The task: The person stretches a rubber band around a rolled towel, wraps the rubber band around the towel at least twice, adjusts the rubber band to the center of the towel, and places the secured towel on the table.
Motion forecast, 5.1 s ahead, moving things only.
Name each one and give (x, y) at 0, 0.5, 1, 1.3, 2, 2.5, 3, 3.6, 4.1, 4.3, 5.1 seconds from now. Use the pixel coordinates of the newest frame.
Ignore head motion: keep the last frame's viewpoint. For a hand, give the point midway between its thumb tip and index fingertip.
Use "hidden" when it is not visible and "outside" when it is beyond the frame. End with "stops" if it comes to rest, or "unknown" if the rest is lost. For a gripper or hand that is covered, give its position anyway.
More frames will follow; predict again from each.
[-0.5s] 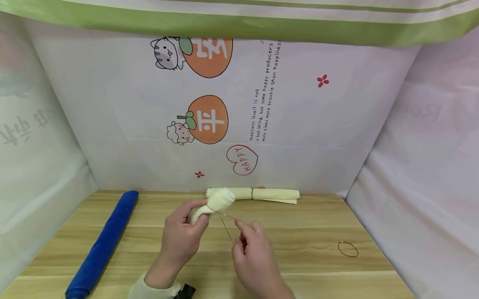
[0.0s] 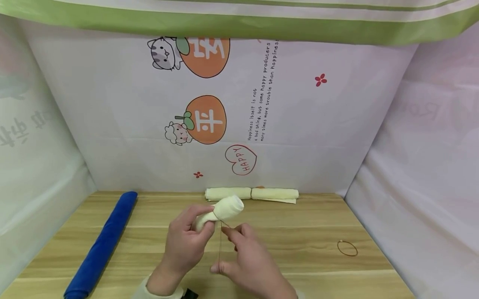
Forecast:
cream rolled towel: (218, 213) (213, 215) (194, 248) (180, 250) (187, 256) (193, 258) (204, 249) (207, 248) (207, 255) (207, 256) (219, 257)
thin brown rubber band: (222, 232) (225, 243) (245, 250) (249, 253) (242, 258) (241, 254) (234, 236) (238, 239) (238, 247) (238, 251) (236, 246)
left hand: (218, 215) (214, 217) (225, 244) (229, 254) (237, 266) (237, 258) (238, 237) (240, 240) (242, 244) (239, 248) (234, 243)
right hand: (221, 247) (218, 256) (237, 255) (242, 260) (247, 266) (244, 237) (244, 235) (247, 234) (246, 234) (246, 235) (249, 230)

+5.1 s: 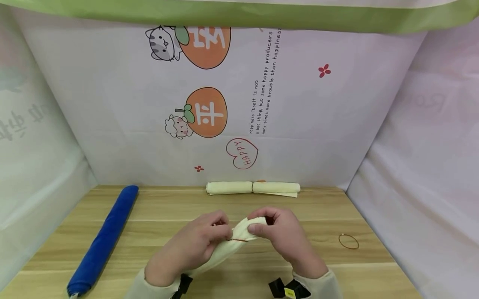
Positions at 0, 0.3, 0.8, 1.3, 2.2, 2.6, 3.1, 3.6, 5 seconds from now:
cream rolled towel: (221, 252) (220, 249) (218, 248) (223, 252) (226, 250) (229, 249) (229, 249) (226, 244) (225, 232)
thin brown rubber band: (238, 240) (242, 235) (240, 242) (238, 238) (239, 235) (245, 238) (241, 243) (237, 234) (232, 230)
left hand: (236, 238) (244, 236) (245, 244) (240, 236) (238, 235) (247, 237) (241, 240) (237, 230) (242, 232)
right hand: (251, 225) (253, 222) (254, 220) (248, 229) (257, 224) (255, 223) (256, 220) (254, 228) (258, 218)

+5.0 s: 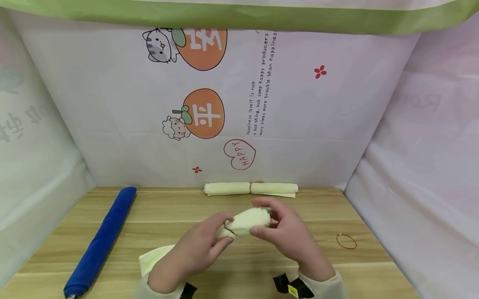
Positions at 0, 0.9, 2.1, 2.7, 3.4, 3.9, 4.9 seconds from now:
cream rolled towel: (222, 233) (225, 242) (221, 241) (226, 247) (225, 239) (230, 247) (226, 241)
thin brown rubber band: (229, 230) (236, 238) (231, 236) (232, 247) (231, 235) (237, 246) (231, 239)
left hand: (239, 232) (242, 240) (237, 237) (235, 248) (238, 238) (238, 249) (239, 240)

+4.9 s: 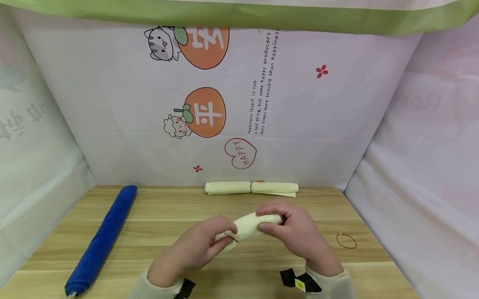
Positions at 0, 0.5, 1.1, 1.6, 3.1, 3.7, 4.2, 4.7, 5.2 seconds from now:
cream rolled towel: (228, 239) (234, 238) (237, 234) (230, 239) (229, 228) (237, 235) (235, 231) (230, 229) (235, 231)
thin brown rubber band: (232, 238) (242, 236) (239, 239) (232, 235) (227, 230) (239, 234) (234, 236) (225, 233) (245, 222)
left hand: (240, 238) (244, 241) (245, 241) (238, 237) (237, 231) (243, 237) (238, 241) (237, 232) (230, 231)
right hand: (261, 221) (265, 214) (272, 207) (269, 215) (267, 213) (273, 211) (271, 208) (263, 216) (285, 202)

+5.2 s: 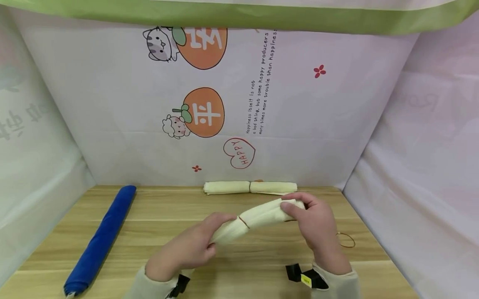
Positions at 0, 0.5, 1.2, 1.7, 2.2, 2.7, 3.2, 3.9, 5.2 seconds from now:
cream rolled towel: (234, 230) (232, 233) (234, 236) (235, 237) (241, 239) (235, 236) (231, 236) (241, 235) (235, 236)
thin brown rubber band: (243, 222) (236, 230) (236, 237) (237, 238) (240, 246) (231, 238) (230, 236) (239, 243) (234, 236)
left hand: (229, 231) (238, 230) (244, 241) (244, 244) (238, 249) (242, 239) (238, 234) (242, 248) (242, 240)
right hand: (283, 202) (274, 208) (271, 208) (274, 205) (276, 204) (273, 202) (271, 212) (276, 206) (279, 210)

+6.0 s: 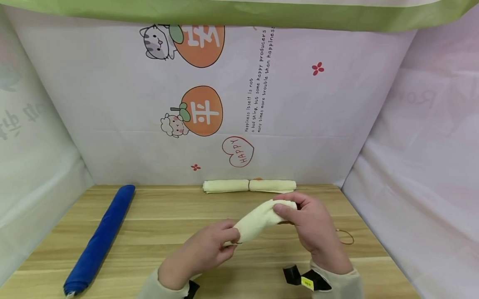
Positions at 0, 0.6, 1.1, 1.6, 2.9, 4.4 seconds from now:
cream rolled towel: (241, 233) (239, 230) (235, 229) (228, 229) (240, 233) (246, 239)
thin brown rubber band: (235, 243) (237, 236) (230, 234) (222, 232) (236, 239) (242, 243)
left hand: (240, 245) (240, 240) (241, 235) (235, 228) (245, 242) (253, 248)

